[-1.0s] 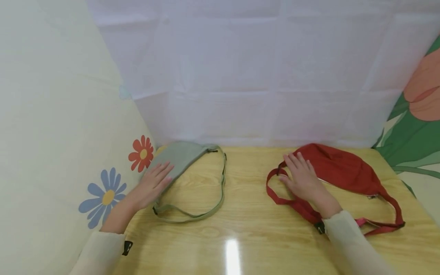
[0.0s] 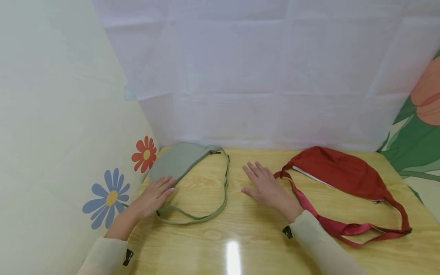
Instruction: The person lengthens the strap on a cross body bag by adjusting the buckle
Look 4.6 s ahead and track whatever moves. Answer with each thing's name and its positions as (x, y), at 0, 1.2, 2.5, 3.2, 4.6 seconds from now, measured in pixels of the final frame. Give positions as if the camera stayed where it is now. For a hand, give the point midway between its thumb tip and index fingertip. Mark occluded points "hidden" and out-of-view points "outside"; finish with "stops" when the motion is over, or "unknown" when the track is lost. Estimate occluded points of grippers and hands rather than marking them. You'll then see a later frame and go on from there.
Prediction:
left hand: (161, 182) (160, 189) (154, 204) (145, 206) (160, 218)
right hand: (228, 177) (197, 202) (199, 187) (205, 191) (220, 200)

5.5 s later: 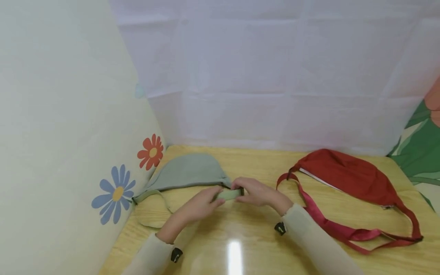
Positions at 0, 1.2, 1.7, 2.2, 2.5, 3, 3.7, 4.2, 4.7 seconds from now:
left hand: (211, 197) (211, 189) (211, 190) (215, 188) (215, 187) (217, 186) (217, 187) (213, 190) (218, 189)
right hand: (219, 194) (220, 185) stops

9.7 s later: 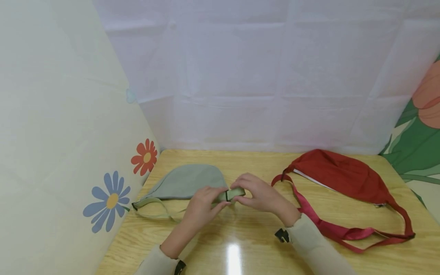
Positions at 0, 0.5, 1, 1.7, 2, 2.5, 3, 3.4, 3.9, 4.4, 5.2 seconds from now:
right hand: (218, 193) (222, 191) (226, 191) (218, 194) (217, 194) (220, 193) (224, 191) (226, 190) (226, 189) (223, 189) (217, 195)

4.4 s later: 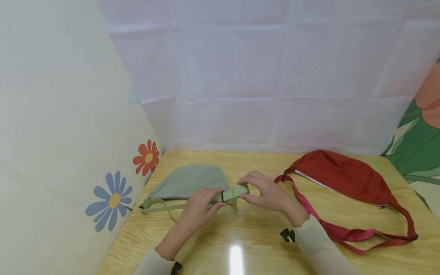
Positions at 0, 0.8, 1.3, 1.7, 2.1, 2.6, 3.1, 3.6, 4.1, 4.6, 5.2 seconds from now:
left hand: (211, 196) (211, 197) (210, 196) (211, 202) (211, 203) (208, 192) (204, 179) (201, 172) (201, 171) (199, 168) (198, 163)
right hand: (224, 190) (218, 195) (223, 195) (230, 201) (230, 206) (228, 184) (223, 169) (222, 162) (222, 156) (225, 153) (219, 166)

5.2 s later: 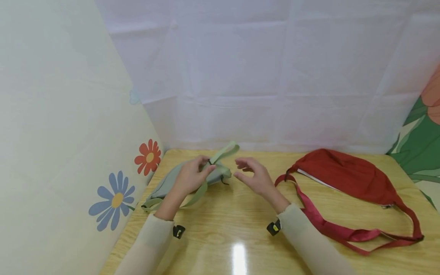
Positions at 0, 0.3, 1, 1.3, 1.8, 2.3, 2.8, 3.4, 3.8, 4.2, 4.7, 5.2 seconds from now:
gray-green crossbody bag: (188, 177) (188, 177) (190, 177) (189, 177) (189, 177) (193, 176) (195, 175) (199, 174) stops
left hand: (200, 163) (200, 162) (202, 162) (201, 161) (198, 159) (195, 158) (192, 156) (187, 153) (187, 156) (192, 155) (194, 155) (195, 158)
right hand: (220, 166) (217, 169) (211, 169) (209, 170) (211, 172) (218, 173) (222, 174) (228, 176) (231, 176) (217, 172) (212, 174) (219, 173)

